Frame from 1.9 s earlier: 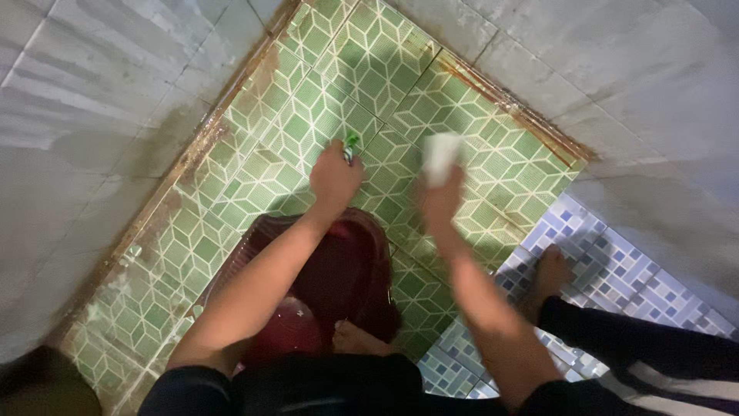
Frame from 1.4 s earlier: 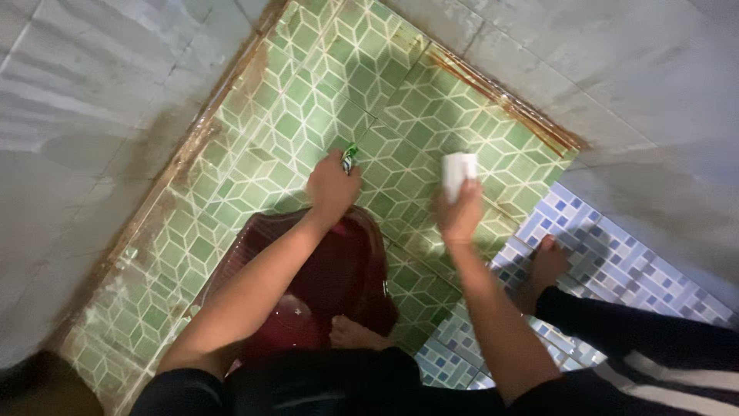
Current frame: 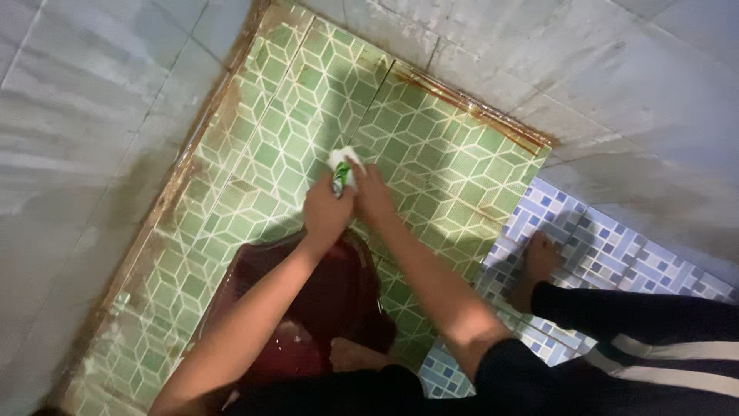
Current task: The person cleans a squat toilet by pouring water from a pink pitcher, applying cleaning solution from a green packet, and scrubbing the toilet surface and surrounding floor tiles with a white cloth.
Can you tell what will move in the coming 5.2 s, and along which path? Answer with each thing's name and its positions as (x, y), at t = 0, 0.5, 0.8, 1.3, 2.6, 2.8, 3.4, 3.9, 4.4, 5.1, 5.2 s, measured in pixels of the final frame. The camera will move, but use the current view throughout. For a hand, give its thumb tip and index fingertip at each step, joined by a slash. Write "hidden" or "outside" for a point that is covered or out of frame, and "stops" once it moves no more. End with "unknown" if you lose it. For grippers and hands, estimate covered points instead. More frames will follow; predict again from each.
white scrub brush: (348, 163) (473, 118) (494, 155) (469, 166) (532, 148) (519, 154) (429, 99) (494, 177) (471, 169) (301, 192) (298, 171)
green cleaning solution packet: (341, 177) (355, 183) (357, 174) (336, 183) (361, 158) (386, 162) (378, 161) (388, 165) (357, 160) (268, 170) (261, 179)
left hand: (350, 189)/(338, 187) (361, 189)/(351, 185) (365, 184)/(354, 177) (343, 191)/(336, 187) (367, 165)/(356, 159) (393, 171)/(380, 163) (386, 162)/(374, 161) (396, 175)/(383, 166) (366, 169)/(355, 163) (281, 174)/(270, 173) (273, 181)/(265, 184)
right hand: (353, 186)/(361, 155) (466, 137)/(485, 111) (469, 166)/(500, 157) (456, 180)/(479, 172) (513, 159)/(539, 137) (494, 167)/(520, 159) (419, 124)/(432, 99) (476, 185)/(498, 174) (459, 175)/(476, 167) (299, 206)/(301, 173) (301, 186)/(302, 154)

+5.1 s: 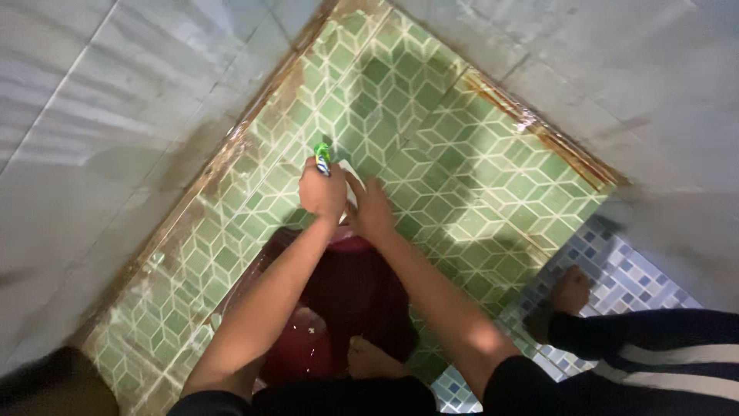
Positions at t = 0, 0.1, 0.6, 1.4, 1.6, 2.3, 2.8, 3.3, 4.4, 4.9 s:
white scrub brush: (350, 187) (351, 166) (609, 197) (381, 157) (337, 154) (254, 166) (284, 177) (257, 180) (233, 215) (311, 85)
green cleaning solution packet: (322, 159) (312, 166) (414, 184) (329, 182) (306, 191) (293, 198) (283, 203) (222, 261) (238, 264) (267, 239)
left hand: (335, 166)/(323, 163) (324, 172)/(315, 172) (415, 193)/(406, 186) (339, 188)/(331, 189) (310, 187)/(308, 192) (297, 203)/(293, 207) (291, 204)/(275, 201) (233, 253)/(224, 261) (249, 265)/(234, 265) (276, 237)/(263, 235)
right hand: (346, 201)/(354, 168) (351, 181)/(359, 149) (587, 198)/(598, 198) (371, 176)/(395, 136) (331, 178)/(346, 135) (260, 190)/(251, 146) (286, 200)/(281, 162) (268, 189)/(261, 161) (250, 221)/(239, 195) (295, 118)/(314, 86)

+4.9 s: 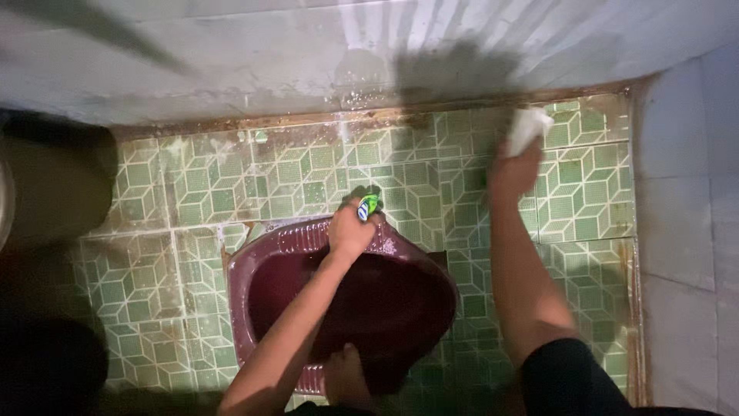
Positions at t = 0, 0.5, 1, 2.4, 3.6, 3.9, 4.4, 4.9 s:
white scrub brush: (527, 131) (484, 131) (624, 98) (521, 177) (495, 231) (630, 265) (592, 275) (506, 287)
green cleaning solution packet: (367, 207) (410, 175) (450, 166) (435, 161) (466, 193) (475, 222) (466, 281) (435, 331)
left hand: (378, 214)/(364, 199) (417, 186)/(406, 168) (455, 184)/(448, 161) (440, 175)/(432, 158) (461, 204)/(453, 190) (475, 235)/(465, 218) (476, 295)/(458, 278) (449, 349)/(431, 333)
right hand: (486, 141)/(524, 131) (499, 147)/(522, 123) (599, 107)/(637, 98) (497, 192)/(526, 185) (501, 240)/(522, 228) (597, 271)/(640, 267) (548, 282)/(578, 273) (490, 314)/(511, 290)

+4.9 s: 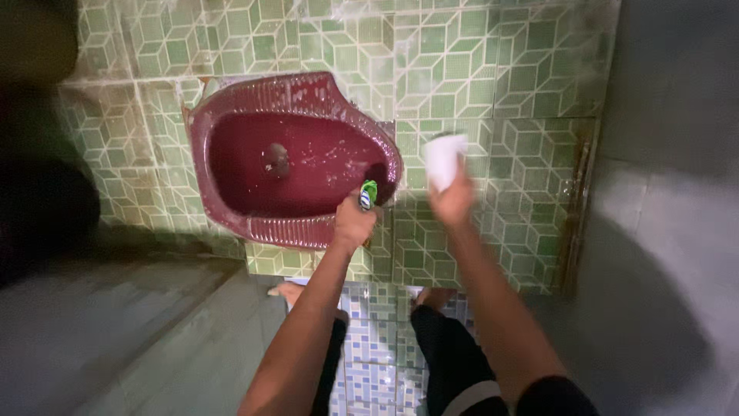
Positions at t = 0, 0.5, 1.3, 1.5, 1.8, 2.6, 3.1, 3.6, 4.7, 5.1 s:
white scrub brush: (443, 161) (409, 206) (469, 244) (524, 174) (555, 270) (574, 174) (540, 272) (303, 270) (193, 243) (263, 281)
green cleaning solution packet: (367, 194) (366, 218) (393, 249) (417, 252) (437, 258) (431, 257) (413, 265) (293, 284) (304, 300) (300, 303)
left hand: (377, 210)/(366, 197) (376, 230)/(373, 223) (403, 261)/(399, 254) (427, 263)/(422, 256) (444, 272)/(441, 262) (438, 274)/(433, 262) (418, 279)/(415, 269) (306, 294)/(301, 286) (305, 308)/(301, 297) (306, 309)/(303, 299)
right hand: (423, 185)/(449, 164) (417, 217)/(442, 194) (457, 254)/(480, 236) (501, 189)/(537, 167) (530, 265)/(567, 273) (549, 193)/(588, 172) (513, 272)/(553, 268) (307, 288)/(307, 255) (219, 244)/(185, 230) (276, 290)/(253, 268)

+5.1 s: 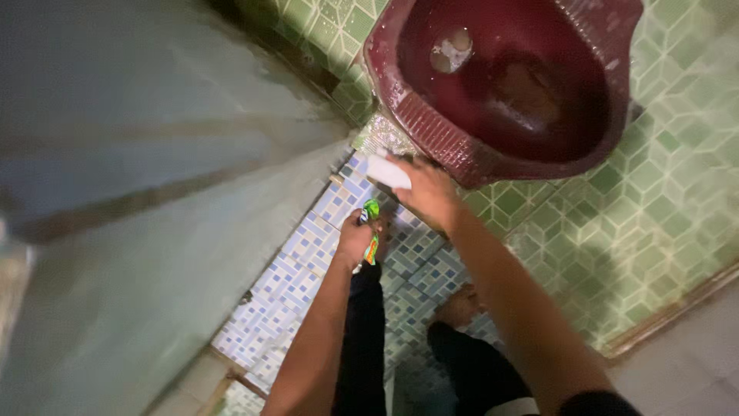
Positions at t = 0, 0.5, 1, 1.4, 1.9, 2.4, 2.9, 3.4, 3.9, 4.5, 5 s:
white scrub brush: (389, 173) (415, 166) (388, 29) outside (342, 90) (386, 167) (368, 168) (442, 167) (452, 167) (439, 157) (427, 163)
green cleaning solution packet: (369, 216) (382, 222) (377, 169) (366, 180) (365, 185) (358, 181) (351, 175) (382, 175) (417, 170) (417, 158) (392, 150)
left hand: (378, 226)/(370, 213) (392, 230)/(380, 218) (385, 179)/(378, 163) (369, 192)/(370, 177) (370, 195)/(368, 186) (369, 197)/(360, 188) (359, 186)/(353, 180) (388, 171)/(384, 182) (421, 172)/(418, 166) (420, 167)/(404, 155) (396, 161)/(381, 144)
right hand: (396, 192)/(389, 152) (409, 188)/(420, 151) (391, 55)/(400, 13) (343, 11)/outside (356, 106)/(345, 79) (399, 187)/(395, 158) (380, 185)/(386, 154) (446, 168)/(440, 166) (457, 162)/(445, 162) (433, 177)/(457, 144) (418, 175)/(439, 143)

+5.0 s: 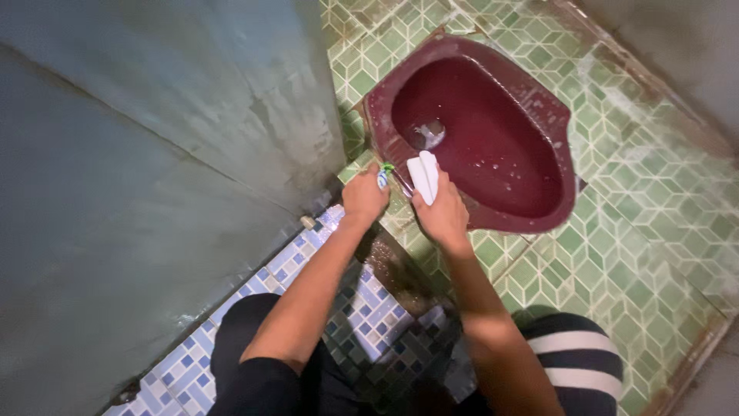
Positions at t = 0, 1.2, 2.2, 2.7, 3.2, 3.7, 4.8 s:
white scrub brush: (424, 177) (440, 197) (382, 70) (426, 30) (488, 25) (531, 54) (566, 107)
green cleaning solution packet: (385, 176) (369, 159) (369, 150) (372, 149) (372, 150) (375, 148) (379, 146)
left hand: (388, 186)/(375, 169) (376, 157)/(368, 157) (373, 148)/(368, 151) (376, 149)/(371, 151) (379, 148)/(371, 149) stops
right hand: (414, 188)/(437, 157) (437, 212)/(449, 185) (378, 94)/(387, 62) (413, 52)/(435, 22) (461, 44)/(491, 21) (499, 60)/(528, 56) (545, 118)/(581, 106)

